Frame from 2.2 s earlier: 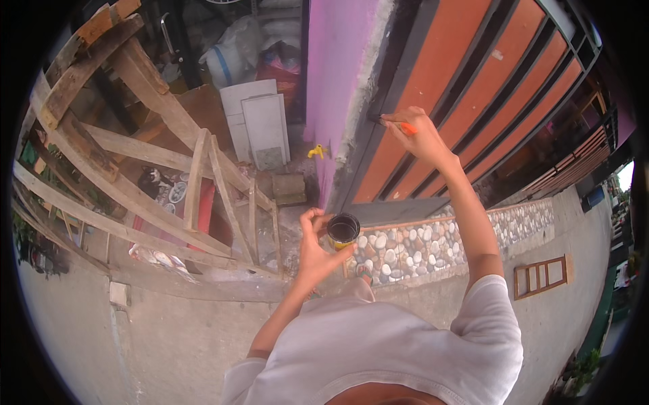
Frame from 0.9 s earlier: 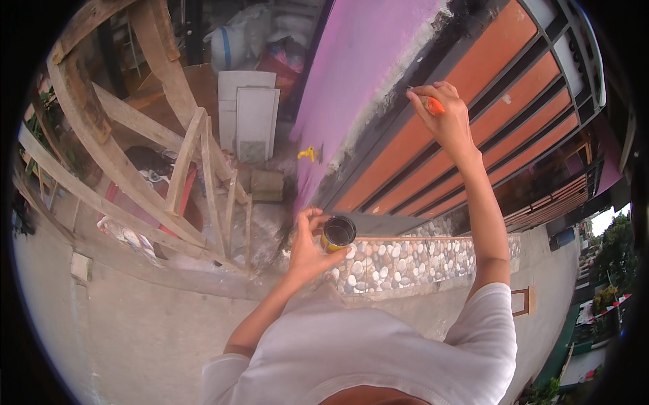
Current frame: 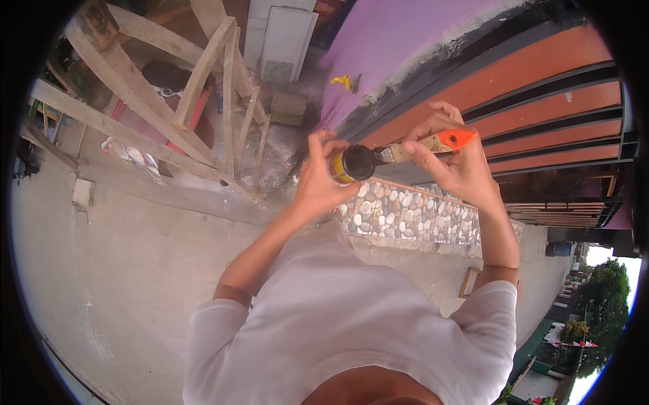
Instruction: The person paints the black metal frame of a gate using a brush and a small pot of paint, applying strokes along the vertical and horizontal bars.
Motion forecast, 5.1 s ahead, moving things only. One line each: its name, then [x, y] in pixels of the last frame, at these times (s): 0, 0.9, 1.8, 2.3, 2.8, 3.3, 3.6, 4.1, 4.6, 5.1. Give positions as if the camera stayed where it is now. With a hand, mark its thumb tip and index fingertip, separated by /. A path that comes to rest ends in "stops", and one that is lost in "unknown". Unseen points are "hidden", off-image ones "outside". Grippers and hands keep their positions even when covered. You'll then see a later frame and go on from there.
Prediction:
paintbrush with orange-tipped handle: [418, 148] [402, 180] [466, 183] [483, 172] [475, 172] [458, 145] [452, 137] [434, 129] [485, 87] [502, 34]
small can of black paint: [354, 164] [368, 177] [401, 167] [417, 165] [407, 145] [394, 136] [382, 133] [361, 128] [348, 118] [309, 127]
left hand: [361, 183]/[331, 132] [378, 197]/[358, 147] [410, 183]/[388, 139] [420, 182]/[406, 134] [415, 163]/[396, 113] [398, 155]/[382, 104] [384, 153]/[373, 100] [364, 147]/[355, 95] [354, 137]/[338, 90] [315, 144]/[296, 96]
right hand: [402, 149]/[411, 143] [393, 184]/[398, 179] [463, 188]/[461, 180] [488, 164]/[481, 166] [475, 178]/[473, 169] [459, 143]/[455, 142] [464, 126]/[454, 133] [443, 122]/[437, 128] [487, 85]/[486, 86] [496, 23]/[505, 31]

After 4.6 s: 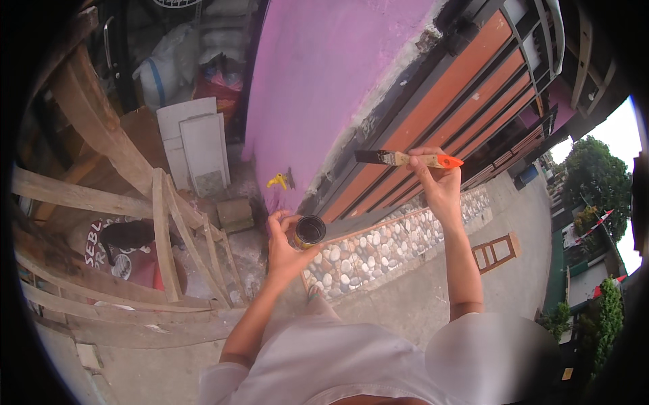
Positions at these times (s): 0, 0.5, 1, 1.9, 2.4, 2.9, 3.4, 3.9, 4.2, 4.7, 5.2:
paintbrush with orange-tipped handle: [409, 159] [406, 98] [416, 82] [385, 103] [402, 99] [400, 97] [411, 92] [411, 104] [467, 68] [450, 84] [450, 93]
small can of black paint: [308, 232] [281, 255] [281, 259] [285, 258] [286, 258] [290, 259] [290, 257] [289, 255] [292, 256] stops
left hand: [320, 245]/[287, 212] [294, 267]/[257, 234] [294, 272]/[257, 238] [298, 270]/[262, 238] [299, 270]/[264, 239] [301, 272]/[266, 239] [302, 268]/[266, 234] [301, 266]/[265, 232] [304, 268]/[269, 235] stops
right hand: [411, 159]/[408, 156] [398, 92]/[406, 91] [399, 83]/[409, 82] [370, 106]/[383, 110] [388, 99]/[398, 99] [386, 97]/[394, 96] [399, 87]/[408, 89] [397, 101]/[406, 100] [454, 59]/[460, 62] [437, 77]/[445, 80] [442, 94]/[448, 87]

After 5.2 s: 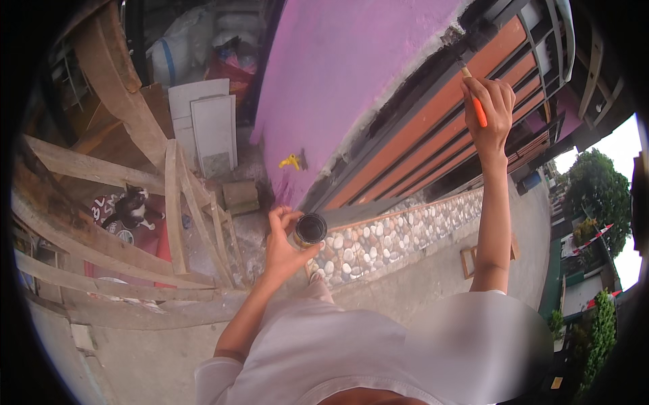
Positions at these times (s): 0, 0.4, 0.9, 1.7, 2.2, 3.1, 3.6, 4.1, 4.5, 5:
paintbrush with orange-tipped handle: [469, 83] [456, 87] [449, 87] [432, 104] [417, 128] [395, 145] [390, 141] [378, 142] [368, 154] [366, 168]
right hand: [462, 84]/[468, 78] [456, 101]/[450, 87] [457, 104]/[444, 89] [440, 113]/[434, 102] [415, 135]/[415, 128] [390, 143]/[393, 138] [378, 140]/[383, 136] [370, 142]/[376, 137] [362, 154]/[367, 147] [363, 169]/[367, 160]

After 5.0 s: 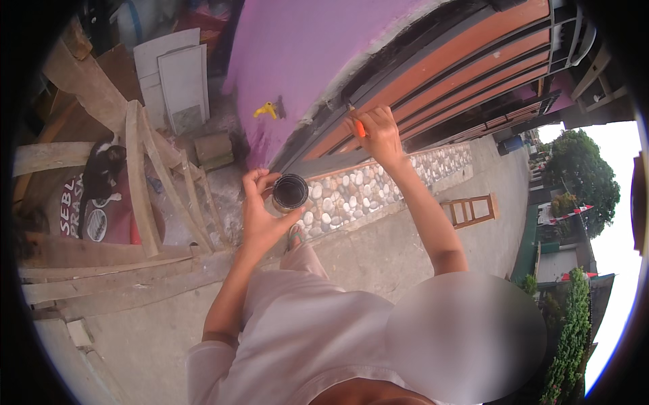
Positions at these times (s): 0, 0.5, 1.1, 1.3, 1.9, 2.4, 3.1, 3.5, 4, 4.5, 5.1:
paintbrush with orange-tipped handle: [355, 117] [363, 116] [393, 109] [401, 107] [392, 106] [388, 112] [406, 80] [377, 106] [407, 86] [412, 96] [452, 43]
small can of black paint: [289, 193] [283, 196] [274, 201] [267, 201] [277, 209] [302, 216] [311, 211] [319, 211] [322, 209] [323, 207] [328, 205]
left hand: [301, 207]/[265, 170] [296, 210]/[260, 171] [288, 218]/[255, 178] [283, 217]/[247, 177] [296, 222]/[253, 192] [322, 223]/[278, 200] [329, 220]/[284, 197] [336, 220]/[294, 196] [340, 218]/[299, 195] [338, 215]/[300, 193] [344, 215]/[303, 192]
right hand: [351, 118]/[356, 109] [359, 117]/[362, 110] [385, 112]/[387, 103] [391, 114]/[397, 106] [388, 116]/[389, 107] [385, 117]/[388, 109] [404, 90]/[406, 80] [377, 119]/[379, 109] [400, 97]/[406, 91] [412, 92]/[417, 86] [445, 59]/[451, 52]

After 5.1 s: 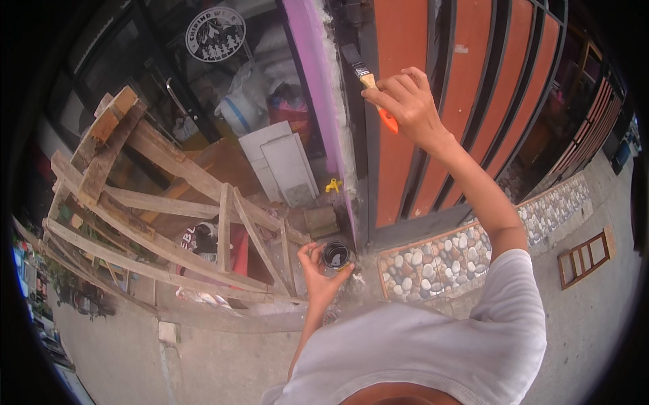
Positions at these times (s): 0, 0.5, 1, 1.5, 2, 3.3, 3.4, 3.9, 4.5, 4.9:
paintbrush with orange-tipped handle: [370, 85] [379, 108] [377, 180] [379, 168] [375, 196] [379, 197] [379, 194] [370, 196] [375, 187] [373, 211]
small can of black paint: [336, 256] [339, 256] [340, 257] [340, 265] [338, 274] [338, 278] stops
left hand: [351, 266]/[315, 245] [354, 265]/[319, 243] [355, 266]/[320, 244] [356, 275]/[320, 252] [355, 283]/[319, 261] [355, 287]/[318, 266] stops
right hand: [380, 101]/[369, 95] [376, 116]/[374, 107] [378, 182]/[374, 178] [379, 176]/[374, 170] [379, 198]/[372, 194] [381, 199]/[375, 194] [381, 198]/[375, 193] [371, 199]/[367, 196] [371, 193]/[370, 188] [373, 212]/[369, 208]

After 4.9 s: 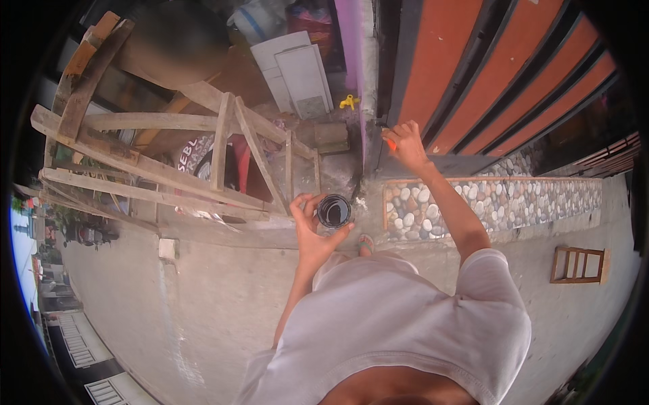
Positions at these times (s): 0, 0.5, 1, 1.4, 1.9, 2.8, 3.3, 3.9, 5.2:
paintbrush with orange-tipped handle: [388, 139] [391, 142] [391, 144] [418, 88] [411, 15] outside outside outside outside
small can of black paint: [334, 212] [336, 211] [336, 213] [342, 207] [349, 202] [353, 202] stops
left hand: [351, 225]/[311, 194] [352, 225]/[312, 194] [353, 226]/[313, 194] [358, 222]/[320, 188] [365, 215]/[327, 182] [368, 217]/[332, 183] stops
right hand: [389, 140]/[384, 135] [393, 146]/[387, 139] [394, 146]/[387, 140] [417, 100]/[415, 88] [410, 36]/[409, 15] outside outside outside outside

